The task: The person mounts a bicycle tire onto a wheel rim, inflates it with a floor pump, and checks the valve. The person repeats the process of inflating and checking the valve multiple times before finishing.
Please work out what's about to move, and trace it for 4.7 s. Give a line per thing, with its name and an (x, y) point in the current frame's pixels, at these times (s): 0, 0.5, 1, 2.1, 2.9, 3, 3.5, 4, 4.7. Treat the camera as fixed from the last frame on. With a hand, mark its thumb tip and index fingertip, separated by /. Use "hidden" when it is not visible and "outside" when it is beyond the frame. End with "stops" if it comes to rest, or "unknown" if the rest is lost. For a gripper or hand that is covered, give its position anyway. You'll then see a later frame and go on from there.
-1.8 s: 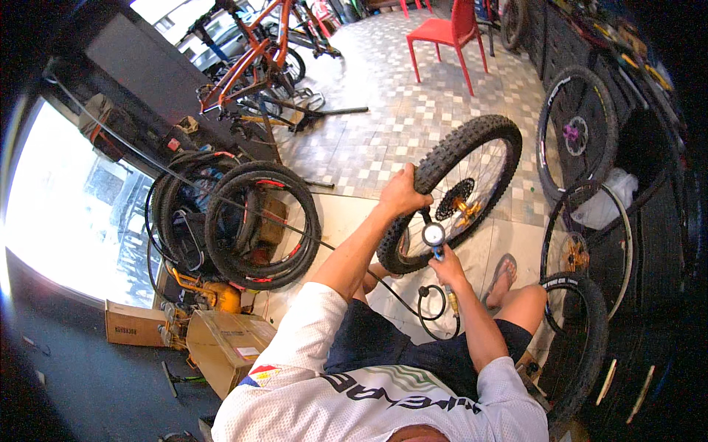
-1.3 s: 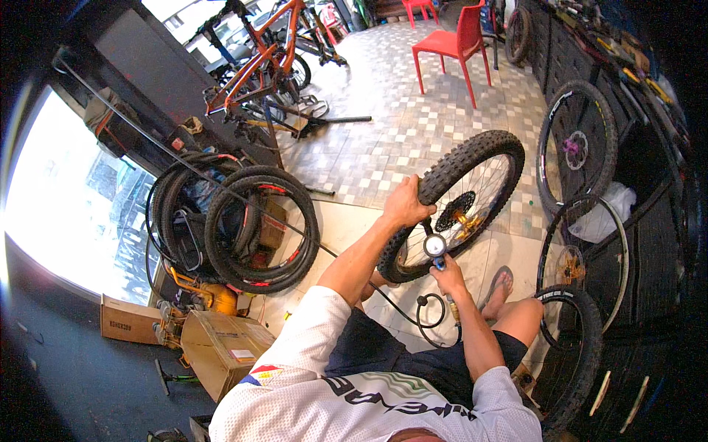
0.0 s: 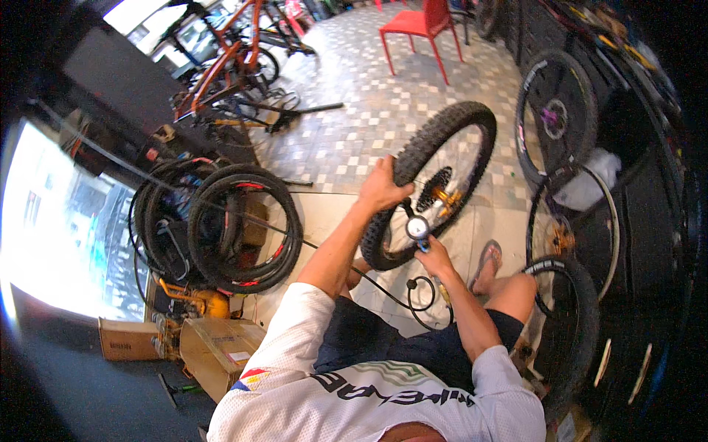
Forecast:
blue tire inflator with pressure gauge and hose: (418, 230) (412, 232) (412, 232) (411, 232) (407, 232) stops
left hand: (408, 187)/(389, 168) (405, 186)/(389, 170) (406, 185)/(388, 170) (403, 187)/(386, 170) (398, 189)/(383, 175) (397, 189)/(382, 175) stops

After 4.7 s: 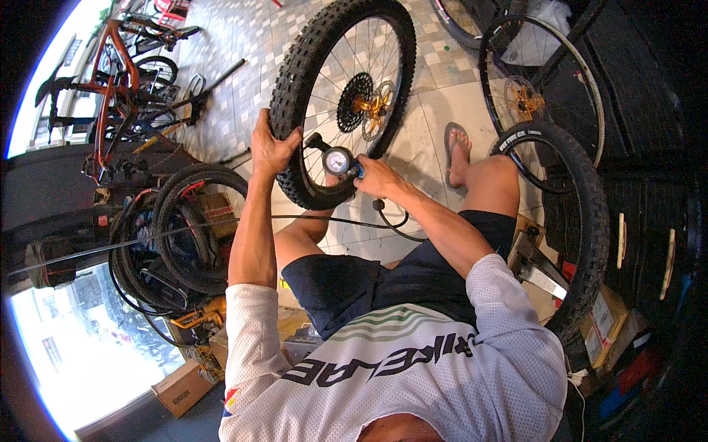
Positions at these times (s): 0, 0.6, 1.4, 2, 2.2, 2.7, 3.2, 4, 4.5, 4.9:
bicycle wheel with knobby tire and gold hub: (348, 102) (350, 101) (349, 101) (350, 101) (349, 102) (350, 101) (332, 120) (360, 92) (396, 80) (400, 86)
blue tire inflator with pressure gauge and hose: (340, 162) (340, 161) (337, 163) (339, 163) (338, 163) (358, 152) (321, 47) (138, 193) (247, 186) (314, 210)
left hand: (298, 128)/(277, 121) (299, 128)/(278, 119) (298, 129)/(276, 122) (299, 128)/(277, 120) (298, 129)/(275, 121) (302, 121)/(279, 111) (293, 90)/(287, 84) (174, 171)/(173, 178) (266, 211)/(257, 211) (327, 230)/(319, 231)
right hand: (355, 179)/(358, 163) (356, 179)/(360, 164) (355, 178)/(359, 165) (356, 179)/(360, 164) (356, 179)/(361, 164) (366, 169)/(374, 154) (330, 58)/(310, 66) (341, 28)/(355, 18) outside outside

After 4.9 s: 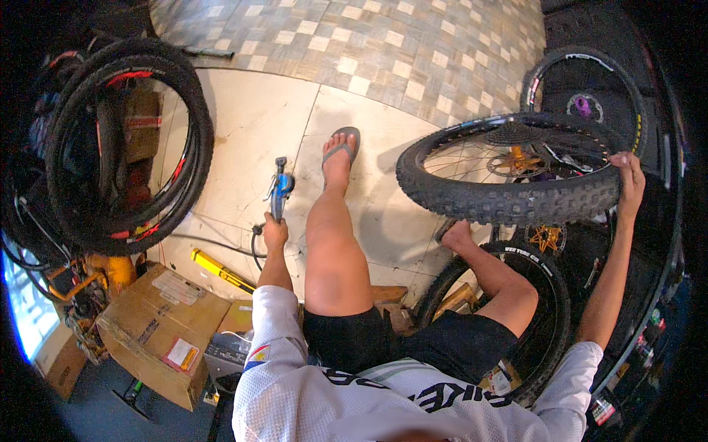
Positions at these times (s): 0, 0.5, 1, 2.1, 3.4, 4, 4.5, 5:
bicycle wheel with knobby tire and gold hub: (511, 168) (540, 199) (513, 155) (519, 181) (523, 183) (523, 184) (525, 183) (528, 187)
left hand: (282, 219)/(269, 213) (339, 141)/(317, 114) (508, 134)/(498, 64) (473, 207)/(482, 146) (478, 206)/(495, 149) (480, 208)/(492, 150) (477, 208)/(493, 151) (486, 208)/(505, 153)
right hand: (623, 157)/(617, 156) (585, 154)/(591, 155) (510, 174)/(502, 161) (431, 186)/(412, 191) (433, 193)/(419, 190) (424, 185)/(411, 192) (428, 186)/(415, 184) (438, 190)/(418, 192)

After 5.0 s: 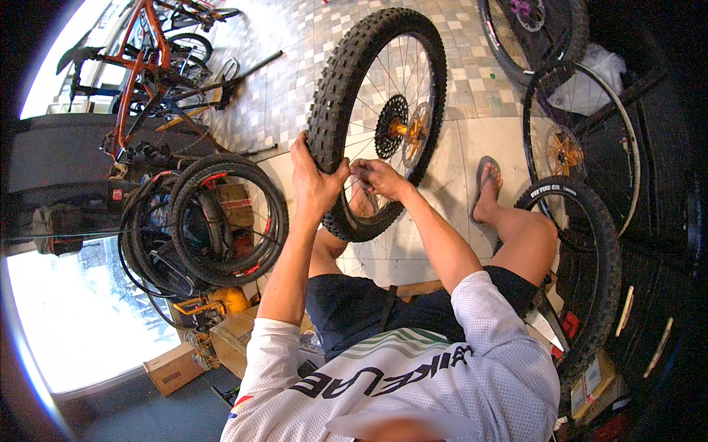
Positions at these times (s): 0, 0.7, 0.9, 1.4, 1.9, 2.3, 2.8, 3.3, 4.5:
bicycle wheel with knobby tire and gold hub: (382, 125) (390, 123) (401, 115) (418, 121) (411, 122) (405, 121) (388, 122) stops
left hand: (346, 160)/(305, 131) (350, 137)/(308, 114) (363, 113)/(331, 97) (403, 102)/(365, 74) (394, 104)/(358, 80) (378, 113)/(342, 88) (355, 134)/(325, 117) (345, 145)/(321, 128) (350, 150)/(321, 130)
right hand: (351, 168)/(349, 176) (386, 137)/(391, 129) (609, 58)/(611, 48) unknown

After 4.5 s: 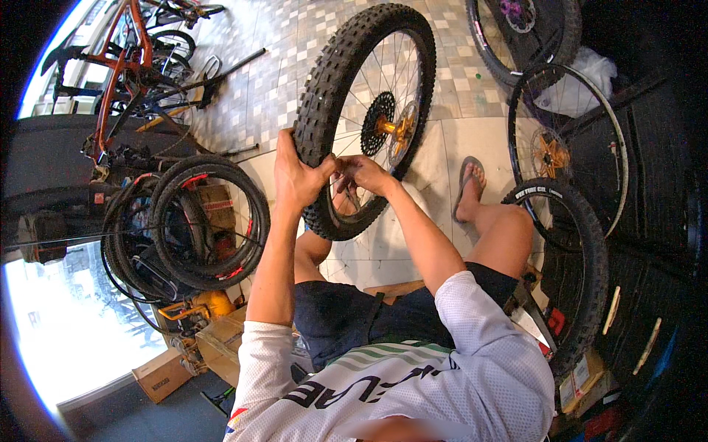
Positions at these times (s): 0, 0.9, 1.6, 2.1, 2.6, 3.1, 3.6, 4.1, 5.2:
bicycle wheel with knobby tire and gold hub: (370, 122) (370, 122) (331, 120) (439, 151) (312, 110) (406, 152) (226, 62) (363, 124) (417, 126)
left hand: (329, 156)/(300, 134) (337, 149)/(302, 126) (130, 225)/(129, 184) (318, 202)/(343, 205) (136, 129)/(154, 129) (284, 194)/(310, 196) (38, 141)/(56, 110) (238, 174)/(267, 170) (320, 193)/(346, 187)
right hand: (334, 167)/(332, 172) (337, 165)/(336, 165) (517, 154)/(490, 148) (557, 9)/outside (503, 162)/(494, 153) (564, 37)/(581, 32) (485, 158)/(426, 156) (552, 39)/(564, 17) unknown

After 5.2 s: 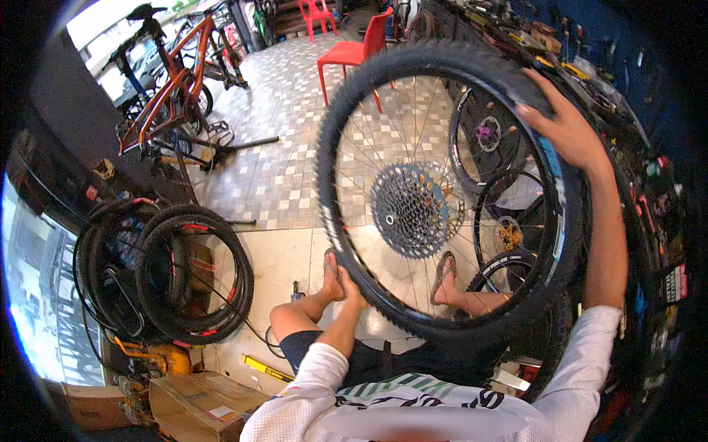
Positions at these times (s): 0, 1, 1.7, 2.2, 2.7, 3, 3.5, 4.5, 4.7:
bicycle wheel with knobby tire and gold hub: (440, 199) (417, 171) (389, 213) (375, 213) (375, 213) (374, 220) (370, 228) (373, 254) (374, 256)
left hand: (330, 264)/(352, 261) (333, 228)/(335, 229) (375, 186)/(359, 139) (338, 203)/(323, 176) (332, 213)/(317, 170) (358, 208)/(341, 180) (358, 228)/(332, 205) (360, 270)/(334, 247) (360, 272)/(337, 248)
right hand: (516, 110)/(525, 73) (501, 115)/(511, 72) (391, 189)/(384, 150) (436, 199)/(436, 162) (405, 190)/(392, 154) (403, 195)/(394, 145) (398, 218)/(405, 183) (406, 256)/(416, 223) (407, 259)/(417, 226)

